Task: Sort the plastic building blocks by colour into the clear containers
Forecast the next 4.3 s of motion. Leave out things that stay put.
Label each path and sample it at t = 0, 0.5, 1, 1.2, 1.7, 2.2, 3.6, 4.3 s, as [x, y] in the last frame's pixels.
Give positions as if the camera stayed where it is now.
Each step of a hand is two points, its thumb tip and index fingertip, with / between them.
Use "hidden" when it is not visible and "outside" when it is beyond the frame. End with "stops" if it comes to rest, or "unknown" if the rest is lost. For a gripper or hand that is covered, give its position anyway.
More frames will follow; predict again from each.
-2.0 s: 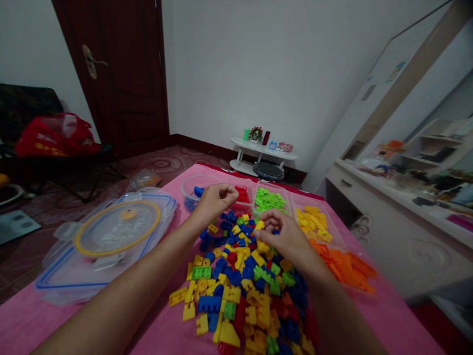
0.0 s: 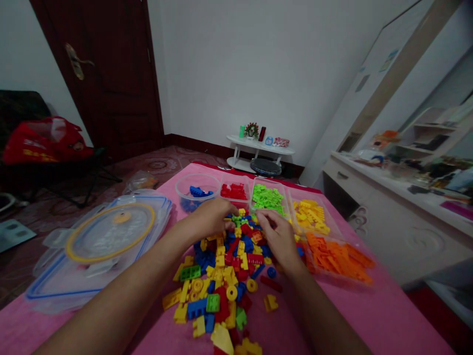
handful of red blocks: hidden hidden hidden hidden hidden [249, 241] [248, 229] [244, 231]
small red block: hidden hidden hidden hidden [268, 242] [252, 229] hidden hidden
left hand: [233, 226]/[239, 216] [237, 249]/[237, 237] [236, 251]/[233, 241] [235, 250]/[232, 244] [239, 232]/[238, 233] [257, 213]/[265, 230] [248, 233]/[251, 228] [247, 233]/[243, 229]
right hand: [260, 215]/[254, 215] [277, 232]/[271, 228] [259, 262]/[257, 254] [258, 258]/[255, 248] [265, 244]/[266, 245] [257, 228]/[256, 212] [271, 252]/[268, 244] [265, 236]/[258, 231]

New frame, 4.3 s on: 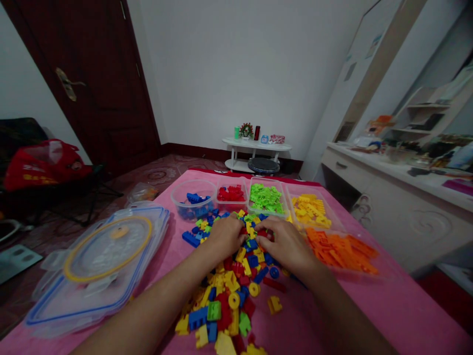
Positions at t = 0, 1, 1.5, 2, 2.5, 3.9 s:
pile of mixed building blocks: [233, 273] [233, 273] [239, 266] [251, 245] [252, 245] [248, 254]
handful of red blocks: [242, 233] [237, 190] hidden hidden hidden hidden
left hand: [245, 235]/[242, 232] [245, 182]/[245, 184] [254, 203]/[255, 200] [238, 204]/[241, 201] [221, 188]/[222, 190] [251, 227]/[257, 224]
right hand: [262, 236]/[255, 232] [270, 217]/[265, 212] outside [231, 277]/[223, 265] [171, 281]/[173, 260] [244, 292]/[250, 251]

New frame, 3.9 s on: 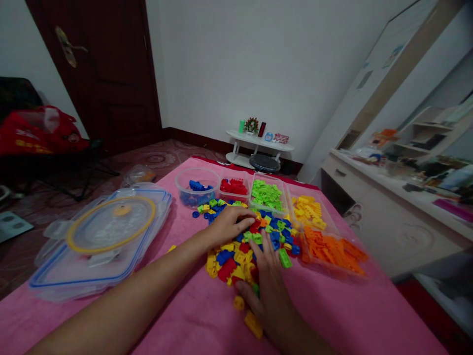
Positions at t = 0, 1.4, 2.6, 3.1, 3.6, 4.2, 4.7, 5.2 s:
handful of yellow blocks: hidden hidden [253, 229] [286, 209] hidden hidden hidden hidden
small red block: hidden hidden hidden hidden hidden [264, 226] [264, 228] [259, 209]
left hand: [254, 220]/[259, 218] [236, 203]/[236, 208] [237, 178]/[251, 195] [271, 211]/[273, 201] [263, 224]/[266, 217] [244, 233]/[248, 224] [246, 229]/[241, 227] [249, 220]/[242, 223]
right hand: [242, 278]/[252, 241] [253, 214]/[251, 209] [260, 205]/[249, 208] [288, 196]/[284, 199] [338, 193]/[321, 192] [263, 235]/[262, 222] [265, 234]/[268, 230] [258, 214]/[259, 209]

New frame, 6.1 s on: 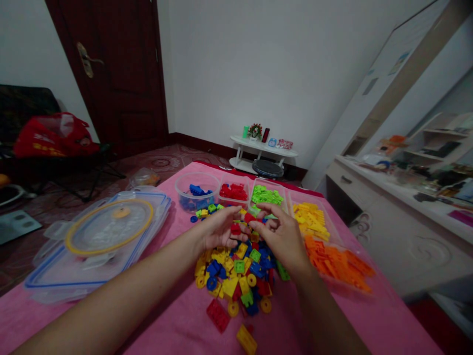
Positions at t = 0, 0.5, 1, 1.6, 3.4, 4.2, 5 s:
handful of red blocks: [236, 229] [236, 226] [236, 222] [237, 198] hidden hidden hidden
left hand: [246, 211]/[252, 221] [242, 206]/[243, 211] [246, 203]/[250, 216] [246, 187]/[249, 192] [232, 190]/[233, 183] [232, 185]/[234, 180] [235, 189]/[233, 185]
right hand: [253, 221]/[255, 208] [252, 234]/[245, 226] [252, 225]/[249, 213] [283, 204]/[280, 199] [284, 205]/[279, 202] [282, 206]/[276, 204] [280, 208]/[274, 206]

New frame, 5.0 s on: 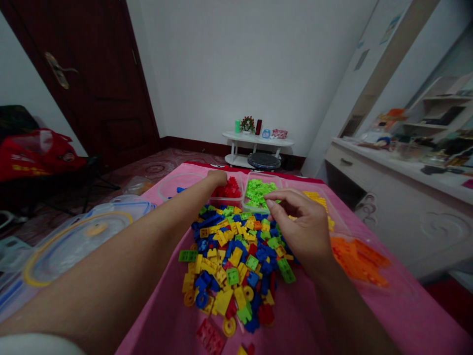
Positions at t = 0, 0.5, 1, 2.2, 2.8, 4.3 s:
left hand: [229, 187]/[226, 183] [230, 190]/[228, 185] [229, 187]/[228, 184] [200, 211]/[207, 210] [192, 217]/[197, 211] [224, 222]/[231, 212]
right hand: [272, 202]/[265, 201] [270, 203]/[263, 204] [269, 204]/[261, 204] [238, 233]/[233, 226] [232, 241]/[228, 240] [254, 209]/[241, 213]

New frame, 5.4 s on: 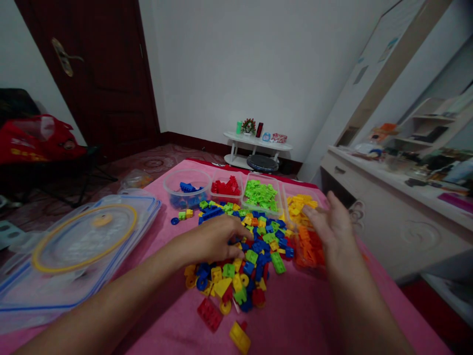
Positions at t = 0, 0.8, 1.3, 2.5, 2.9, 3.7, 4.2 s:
small green block: hidden hidden [231, 216] [227, 206] [244, 213] hidden hidden
small green block: hidden hidden hidden [251, 218] [242, 226] hidden hidden
left hand: [245, 256]/[254, 241] [233, 236]/[233, 230] [234, 205]/[241, 210] [226, 188]/[240, 194] [239, 201]/[252, 199] [237, 222]/[244, 207] [223, 209]/[214, 215]
right hand: [324, 191]/[317, 193] [272, 243]/[264, 231] [263, 219]/[267, 221] [250, 207]/[250, 208] [247, 209]/[242, 208] [247, 213]/[246, 212] [239, 228]/[238, 222]

